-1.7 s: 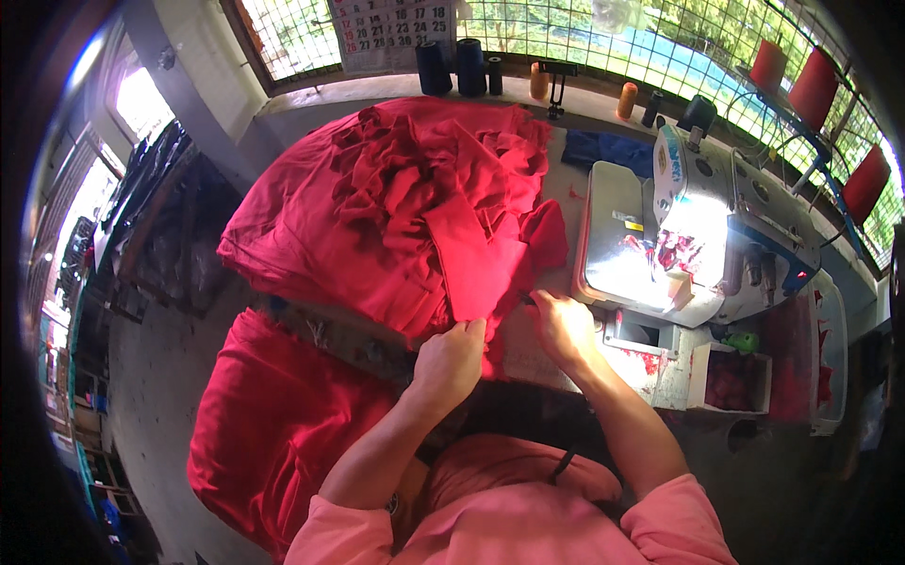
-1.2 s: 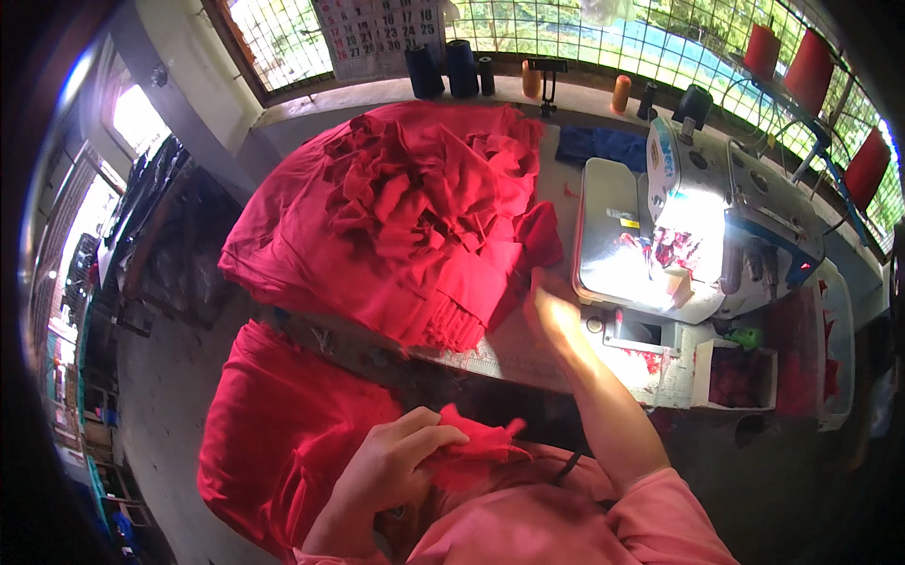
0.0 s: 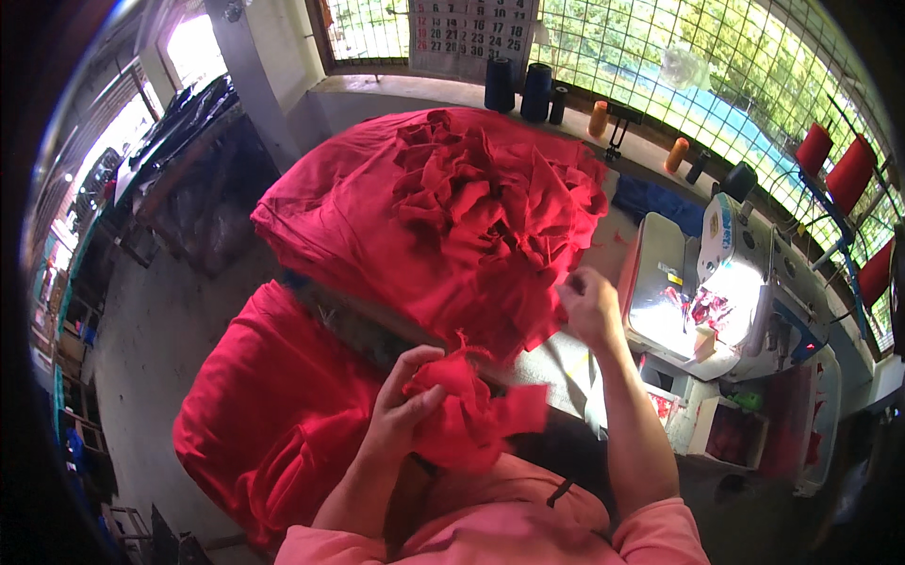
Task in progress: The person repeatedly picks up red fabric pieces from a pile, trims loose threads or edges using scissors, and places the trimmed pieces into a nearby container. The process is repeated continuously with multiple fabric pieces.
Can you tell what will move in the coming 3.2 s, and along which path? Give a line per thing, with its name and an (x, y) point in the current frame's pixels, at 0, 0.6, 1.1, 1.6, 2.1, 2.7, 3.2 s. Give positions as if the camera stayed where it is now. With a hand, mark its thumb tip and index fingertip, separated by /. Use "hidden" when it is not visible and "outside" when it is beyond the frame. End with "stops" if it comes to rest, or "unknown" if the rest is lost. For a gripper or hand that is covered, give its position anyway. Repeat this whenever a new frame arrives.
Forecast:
small dark thread scissors: (573, 285) (654, 331) (621, 391) (590, 357) (592, 399) (561, 360) (649, 341)
bunch of red fabric pieces: (464, 414) (504, 425) (576, 452) (559, 467) (529, 422) (525, 448) (507, 456)
left hand: (446, 396)/(446, 360) (513, 436)/(523, 375) (582, 468)/(588, 427) (563, 481)/(571, 443) (535, 440)/(538, 422) (522, 466)/(525, 449) (510, 473)/(516, 451)
right hand: (551, 286)/(566, 280) (621, 343)/(628, 314) (613, 401)/(598, 393) (587, 360)/(583, 361) (563, 404)/(575, 402) (554, 334)/(548, 354) (623, 346)/(625, 347)

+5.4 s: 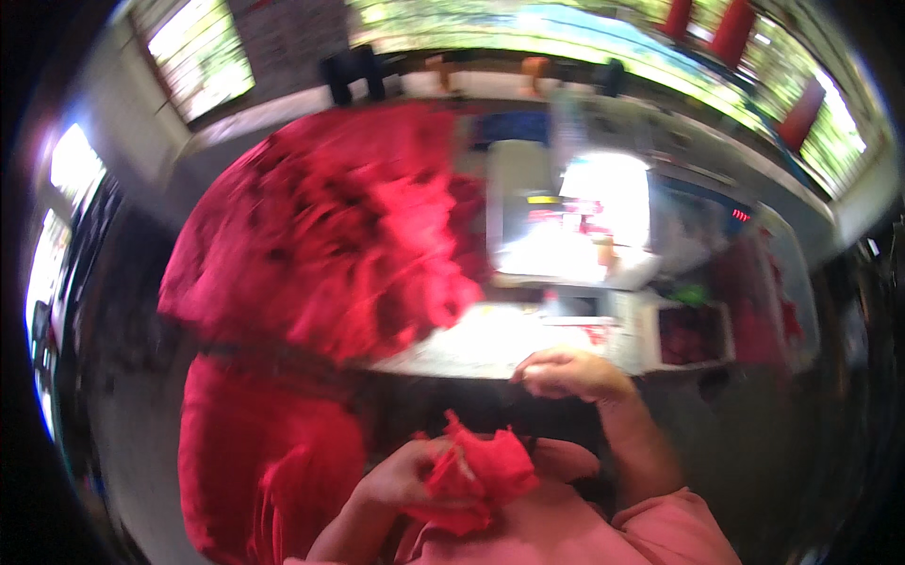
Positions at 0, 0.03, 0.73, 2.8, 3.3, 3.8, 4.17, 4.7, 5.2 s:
bunch of red fabric pieces: (478, 477) (493, 478) (809, 232) (764, 276) stops
left hand: (468, 501)/(467, 484) (476, 506)/(476, 488) (815, 211)/(810, 193) unknown
right hand: (524, 377)/(512, 384) (538, 384)/(524, 389) (599, 439)/(581, 432) (544, 411)/(541, 390) (439, 223)/(444, 195) (435, 176)/(444, 159) (452, 198)/(458, 189) (464, 309)/(472, 278) (494, 284)/(505, 268)

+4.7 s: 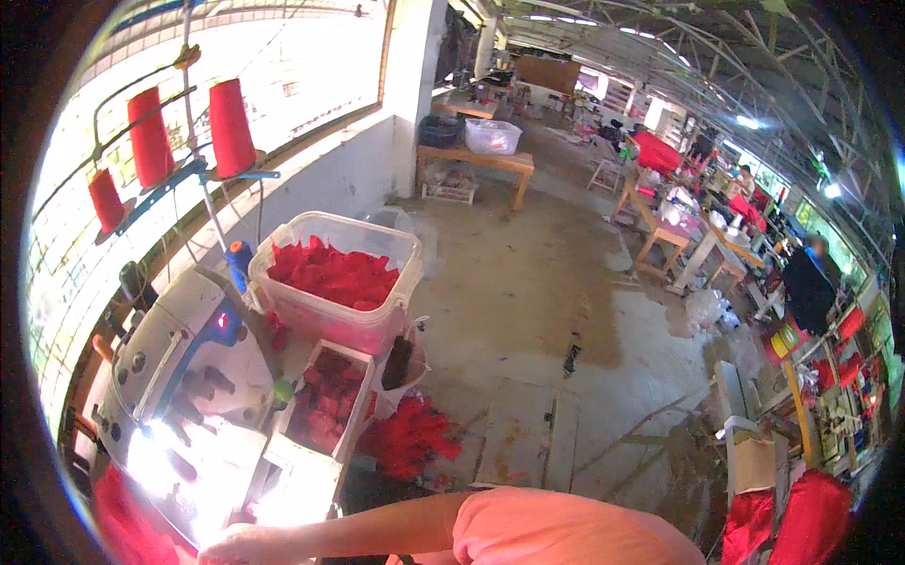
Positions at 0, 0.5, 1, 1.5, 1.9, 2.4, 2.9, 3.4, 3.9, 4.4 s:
left hand: outside/(186, 562) outside outside outside outside outside outside unknown
right hand: outside/(221, 561) outside/(208, 553) outside/(255, 554) outside outside outside outside outside outside outside

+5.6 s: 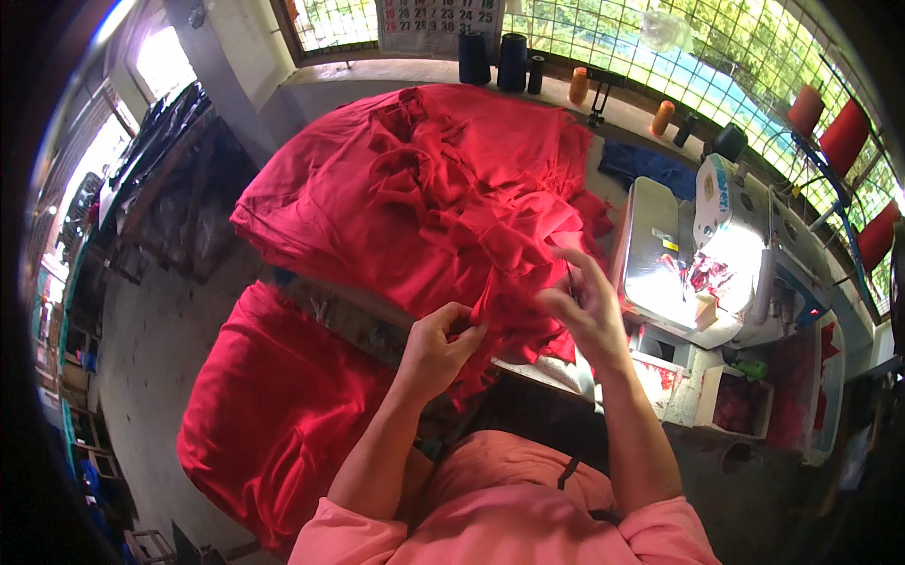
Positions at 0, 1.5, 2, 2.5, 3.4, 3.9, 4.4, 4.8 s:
small dark thread scissors: (573, 287) (520, 374) (562, 371) (520, 334) (528, 374) (515, 430) (548, 419) (530, 315)
bunch of red fabric pieces: (472, 364) (515, 458) (500, 387) (518, 404) (507, 450) (507, 471) (482, 461) (486, 396)
left hand: (484, 326)/(480, 324) (529, 436)/(526, 426) (494, 329)/(494, 325) (516, 385)/(522, 379) (516, 452)/(513, 448) (514, 468)/(512, 460) (493, 437)/(485, 413) (490, 354)/(494, 358)
right hand: (538, 287)/(543, 271) (518, 386)/(519, 402) (570, 362)/(555, 379) (513, 319)/(531, 348) (526, 375)/(535, 396) (514, 425)/(518, 440) (546, 416)/(551, 424) (522, 294)/(528, 326)

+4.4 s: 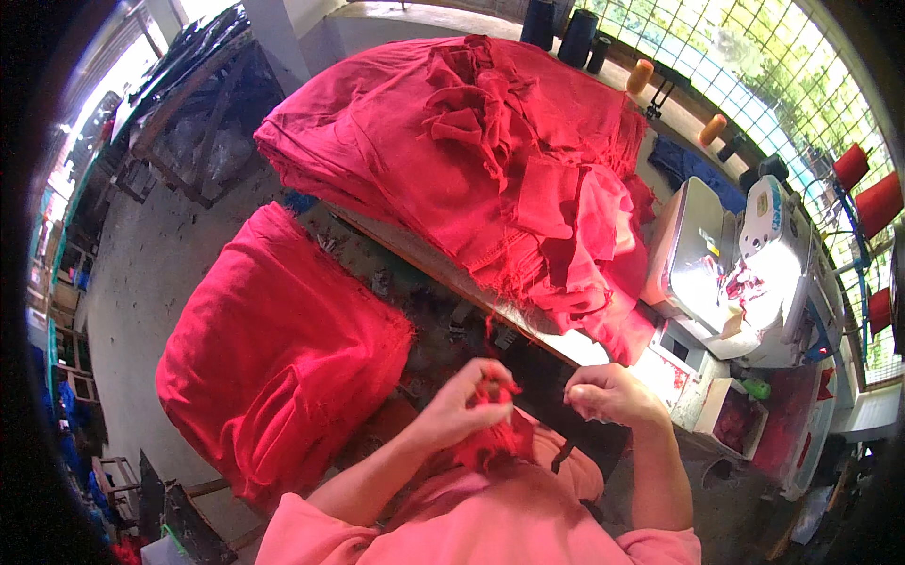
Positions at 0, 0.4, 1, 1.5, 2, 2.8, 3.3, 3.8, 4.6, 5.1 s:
small dark thread scissors: (570, 397) (574, 284) (523, 259) (671, 390) (754, 491) (778, 534) (834, 411) (837, 416) (743, 382) (630, 342)
bunch of red fabric pieces: (493, 431) (506, 362) (493, 405) (377, 427) (704, 490) (806, 416) (817, 410) (814, 378) (819, 422) (819, 422)
left hand: (510, 407)/(504, 380) (520, 317)/(521, 323) (517, 390)/(515, 397) (409, 430)/(382, 339) (731, 504)/(737, 489) (824, 403)/(826, 392) (841, 391)/(838, 388) (819, 362)/(828, 357) (557, 213)/(554, 189) (578, 311)/(587, 279)
right hand: (571, 393)/(570, 403) (573, 260)/(567, 295) (517, 238)/(528, 275) (685, 374)/(662, 387) (750, 484)/(739, 468) (793, 516)/(792, 503) (821, 422)/(830, 414) (827, 422)/(830, 418) (694, 476)/(686, 462) (630, 349)/(639, 337)

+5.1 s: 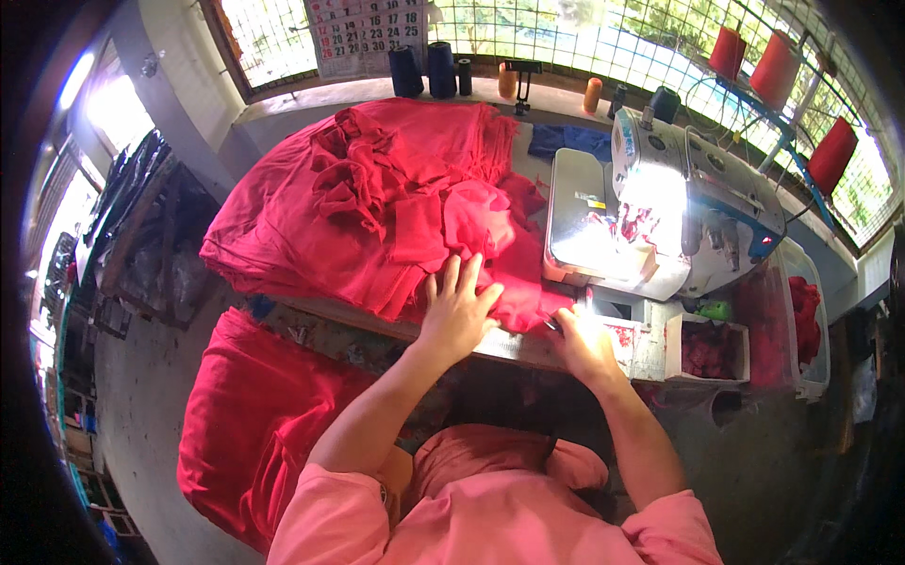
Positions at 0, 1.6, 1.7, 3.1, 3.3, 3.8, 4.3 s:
small dark thread scissors: (553, 325) (493, 361) (495, 362) (583, 262) (641, 270) (537, 363) (514, 309)
bunch of red fabric pieces: hidden (479, 431) (480, 430) (472, 427) (492, 416) (499, 430) (484, 435)
left hand: (490, 316)/(486, 286) (493, 411)/(486, 401) (492, 411)/(486, 401) (472, 393)/(475, 374) (498, 379)/(505, 362) (513, 405)/(514, 399) (512, 413)/(511, 414)
right hand: (555, 331)/(560, 317) (502, 365)/(494, 375) (511, 362)/(502, 372) (547, 269)/(558, 245) (596, 270)/(601, 261) (543, 364)/(534, 365) (486, 320)/(500, 307)

